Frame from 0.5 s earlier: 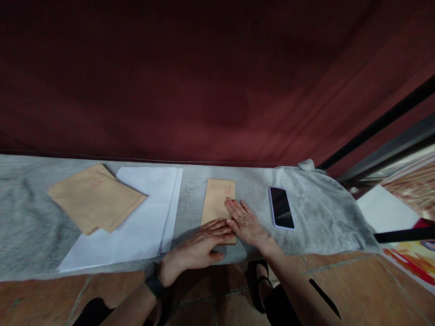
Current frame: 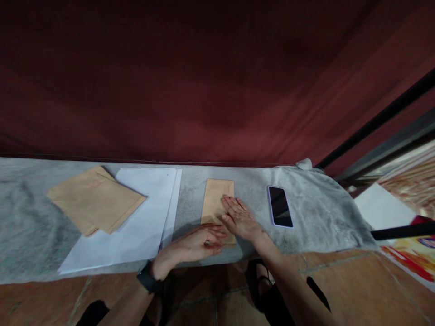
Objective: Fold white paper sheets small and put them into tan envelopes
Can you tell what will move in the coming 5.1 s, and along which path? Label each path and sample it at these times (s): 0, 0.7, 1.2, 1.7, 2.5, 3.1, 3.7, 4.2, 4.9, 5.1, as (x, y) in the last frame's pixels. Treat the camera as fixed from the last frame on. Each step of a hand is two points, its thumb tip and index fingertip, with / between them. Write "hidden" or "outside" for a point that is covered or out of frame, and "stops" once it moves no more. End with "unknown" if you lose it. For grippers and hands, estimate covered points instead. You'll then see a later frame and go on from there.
tan envelope: (219, 210) (219, 210) (219, 210) (219, 210) (219, 210) (219, 210) (219, 210) (221, 204) (224, 200) (221, 203)
right hand: (224, 217)/(222, 201) (214, 207)/(213, 193) (213, 226)/(207, 212) (221, 224)/(215, 210) (225, 218)/(224, 200) (224, 242)/(219, 222) (226, 237)/(218, 221) (219, 239)/(218, 224) (238, 218)/(238, 216) (235, 222)/(236, 216)

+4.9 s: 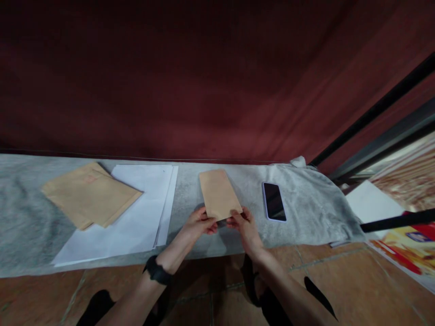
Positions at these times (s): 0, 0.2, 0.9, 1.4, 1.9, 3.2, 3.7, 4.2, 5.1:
tan envelope: (220, 195) (216, 197) (215, 201) stops
left hand: (221, 220)/(216, 215) (213, 224)/(206, 216) (203, 224)/(200, 214) (232, 248)/(232, 224) (234, 257)/(236, 228) (215, 259)/(225, 245) (214, 240)/(220, 241) (219, 227)/(225, 212) (224, 253)/(229, 231)
right hand: (233, 211)/(233, 210) (230, 216)/(231, 211) (230, 220)/(227, 216) (224, 209)/(221, 199) (219, 190)/(223, 179) (215, 229)/(212, 211) (215, 206)/(217, 192) (218, 190)/(221, 179) (209, 211)/(202, 201)

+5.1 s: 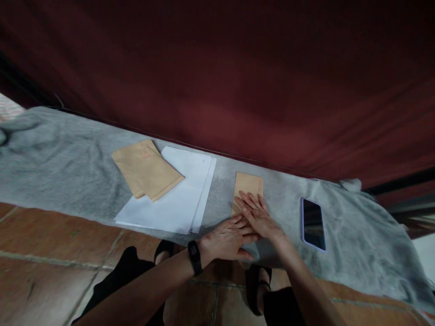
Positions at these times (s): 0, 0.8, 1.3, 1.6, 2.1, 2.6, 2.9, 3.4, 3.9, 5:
tan envelope: (247, 202) (247, 202) (247, 202) (247, 202) (247, 202) (247, 202) (247, 202) (247, 202) (247, 202) (267, 196)
left hand: (254, 260)/(261, 239) (253, 273)/(257, 241) (251, 276)/(259, 242) (251, 281)/(262, 245) (252, 282)/(260, 246) (251, 281)/(259, 245) (250, 280)/(259, 246) (248, 280)/(260, 249) (249, 278)/(259, 256) (240, 232)/(242, 218)
right hand: (242, 211)/(236, 199) (243, 227)/(235, 214) (248, 220)/(248, 204) (252, 210)/(255, 196) (254, 198)/(258, 186) (253, 200)/(258, 187) (252, 207)/(257, 193) (253, 217)/(255, 201) (253, 229)/(256, 211) (283, 218)/(280, 216)

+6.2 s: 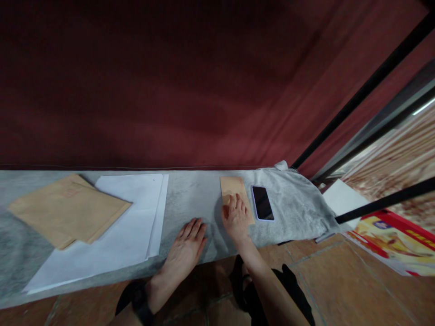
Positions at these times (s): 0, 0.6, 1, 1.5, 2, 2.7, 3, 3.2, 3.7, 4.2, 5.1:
white paper sheet: hidden hidden hidden hidden hidden hidden hidden (148, 228) (147, 226) (142, 228) (178, 212)
left hand: (202, 239)/(205, 227) (201, 241)/(205, 230) (202, 242)/(206, 231) (168, 227)/(165, 215) (151, 223)/(144, 211) (145, 222)/(147, 224) (138, 220)/(138, 227) (133, 221)/(134, 226) (131, 220)/(133, 224) (130, 220)/(132, 224) (149, 217)/(149, 218)
right hand: (226, 208)/(231, 196) (229, 206)/(233, 193) (230, 205)/(234, 194) (208, 217)/(206, 206) (187, 216)/(181, 209) (168, 220)/(161, 216) (162, 223)/(155, 220) (155, 225)/(149, 224) (150, 227)/(146, 222) (142, 231)/(144, 235) (207, 206)/(209, 208)

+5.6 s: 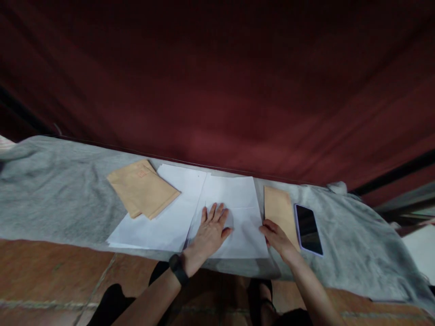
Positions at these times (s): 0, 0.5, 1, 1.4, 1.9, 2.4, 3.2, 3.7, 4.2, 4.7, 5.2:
left hand: (229, 229)/(228, 213) (234, 231)/(237, 218) (231, 229)/(236, 217) (230, 227)/(236, 215) (230, 227)/(235, 215) (231, 227)/(237, 215) (237, 231)/(244, 214) (229, 226)/(225, 208) (230, 213)/(230, 198) (228, 199)/(228, 188) (224, 196)/(219, 185)
right hand: (259, 228)/(261, 232) (269, 223)/(264, 217) (309, 222)/(326, 219) (297, 221)/(314, 217) (301, 223)/(319, 214) (266, 216)/(264, 204) (234, 219)/(234, 207) (239, 224)/(247, 208) (244, 210)/(248, 198) (233, 194)/(233, 185) (245, 193)/(253, 185)

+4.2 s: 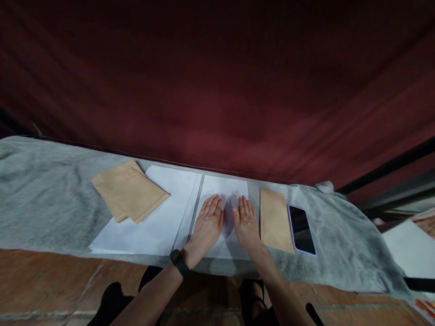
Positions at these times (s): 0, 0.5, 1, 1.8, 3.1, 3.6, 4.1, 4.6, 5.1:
white paper sheet: (223, 215) (223, 215) (223, 215) (223, 215) (228, 201) (226, 205) stops
left hand: (219, 215)/(220, 200) (218, 201)/(219, 189) (214, 198)/(210, 187) (213, 245)/(216, 221) (209, 208)/(206, 199) (201, 214)/(200, 195) (201, 214)/(205, 202) (223, 219)/(228, 203) (217, 214)/(216, 200)
right hand: (234, 211)/(238, 199) (223, 195)/(224, 187) (236, 194)/(244, 186) (237, 225)/(238, 210) (251, 214)/(249, 217) (251, 217)/(256, 202) (250, 220)/(249, 208) (222, 212)/(222, 200) (225, 212)/(230, 200)

